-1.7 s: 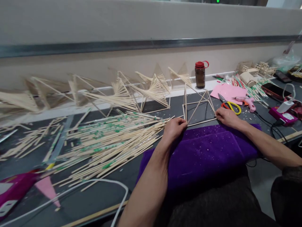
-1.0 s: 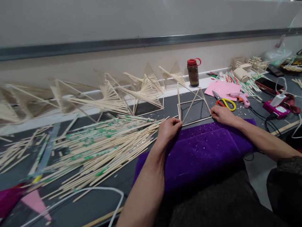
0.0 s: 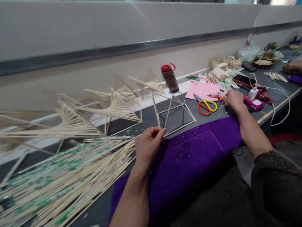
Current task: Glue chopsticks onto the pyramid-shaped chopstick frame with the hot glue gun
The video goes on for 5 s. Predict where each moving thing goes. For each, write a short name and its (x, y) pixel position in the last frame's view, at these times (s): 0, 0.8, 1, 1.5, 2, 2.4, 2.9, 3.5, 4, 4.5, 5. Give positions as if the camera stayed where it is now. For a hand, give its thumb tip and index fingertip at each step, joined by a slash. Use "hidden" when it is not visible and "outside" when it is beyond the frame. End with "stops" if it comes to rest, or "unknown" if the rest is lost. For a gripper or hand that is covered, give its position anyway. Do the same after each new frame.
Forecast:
pink hot glue gun: (220, 96) (222, 74) (221, 78) (209, 103) (209, 110) (210, 112) (209, 113) (209, 112) (209, 112) (210, 109) (216, 104)
left hand: (163, 130)/(163, 134) (170, 133)/(169, 136) (171, 133)/(171, 137) (183, 126)/(184, 127) (188, 124)/(189, 125) stops
right hand: (224, 96)/(225, 97) (225, 86)/(226, 83) (220, 91)/(219, 90) (212, 116)/(212, 113) (214, 121)/(214, 119) (215, 123)/(213, 121) (215, 124)/(214, 123) (215, 123)/(214, 121) (215, 123)/(214, 120) (217, 118)/(215, 117) (219, 113)/(217, 111)

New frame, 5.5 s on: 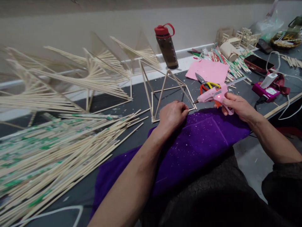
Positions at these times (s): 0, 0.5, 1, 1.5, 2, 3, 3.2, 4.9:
right hand: (219, 101)/(217, 102) (217, 103)/(219, 107) stops

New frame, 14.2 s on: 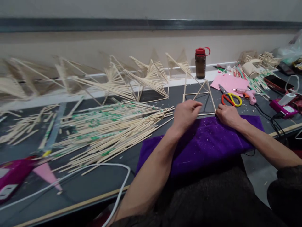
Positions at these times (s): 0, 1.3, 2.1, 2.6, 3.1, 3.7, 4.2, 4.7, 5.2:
left hand: (199, 107)/(201, 106) (183, 115)/(183, 118) (183, 117)/(183, 118) (183, 117)/(183, 118) (184, 116)/(183, 116) (183, 117)/(182, 117) (183, 117)/(182, 117) (183, 117)/(182, 117) (181, 117)/(183, 114)

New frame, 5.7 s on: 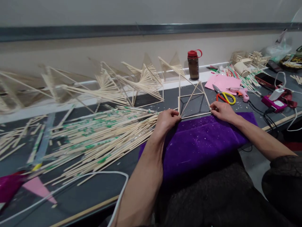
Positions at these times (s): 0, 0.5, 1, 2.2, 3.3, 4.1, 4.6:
pyramid-shaped chopstick frame: (193, 99) (194, 97) (196, 92) (194, 96) stops

